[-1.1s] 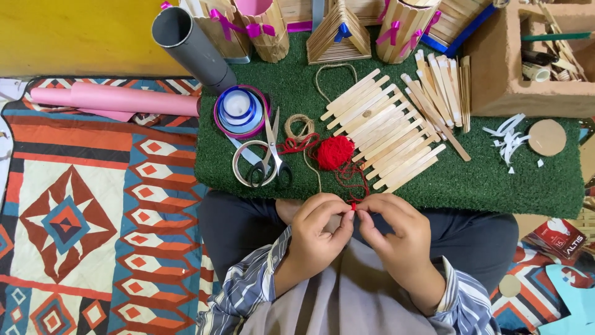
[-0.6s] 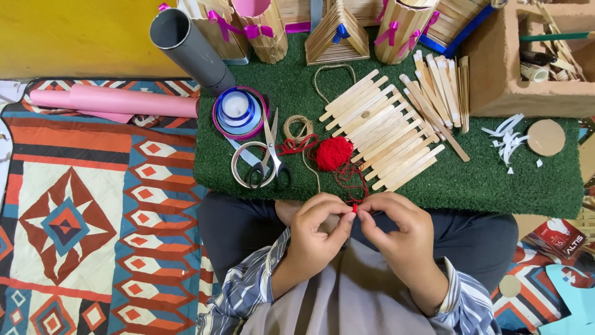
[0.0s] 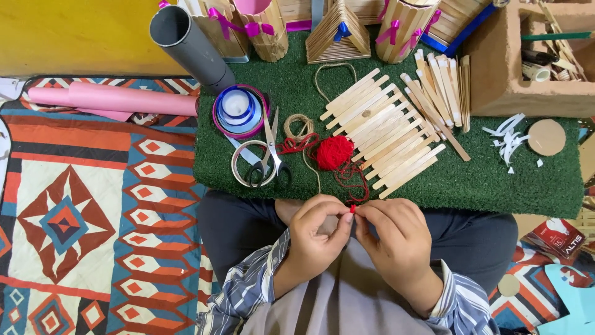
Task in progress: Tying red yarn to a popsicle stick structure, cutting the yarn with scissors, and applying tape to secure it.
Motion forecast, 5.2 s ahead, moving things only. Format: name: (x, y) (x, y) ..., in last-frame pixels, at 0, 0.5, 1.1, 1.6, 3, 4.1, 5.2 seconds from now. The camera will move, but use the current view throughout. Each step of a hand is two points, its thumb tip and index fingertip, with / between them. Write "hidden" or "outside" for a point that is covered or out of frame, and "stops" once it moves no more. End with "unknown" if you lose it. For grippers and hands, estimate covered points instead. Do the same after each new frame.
right hand: (357, 220)/(359, 210) (360, 220)/(361, 209) (358, 233)/(363, 220) (359, 227)/(360, 216) (361, 222)/(363, 211) (365, 227)/(362, 220) (354, 221)/(359, 213)

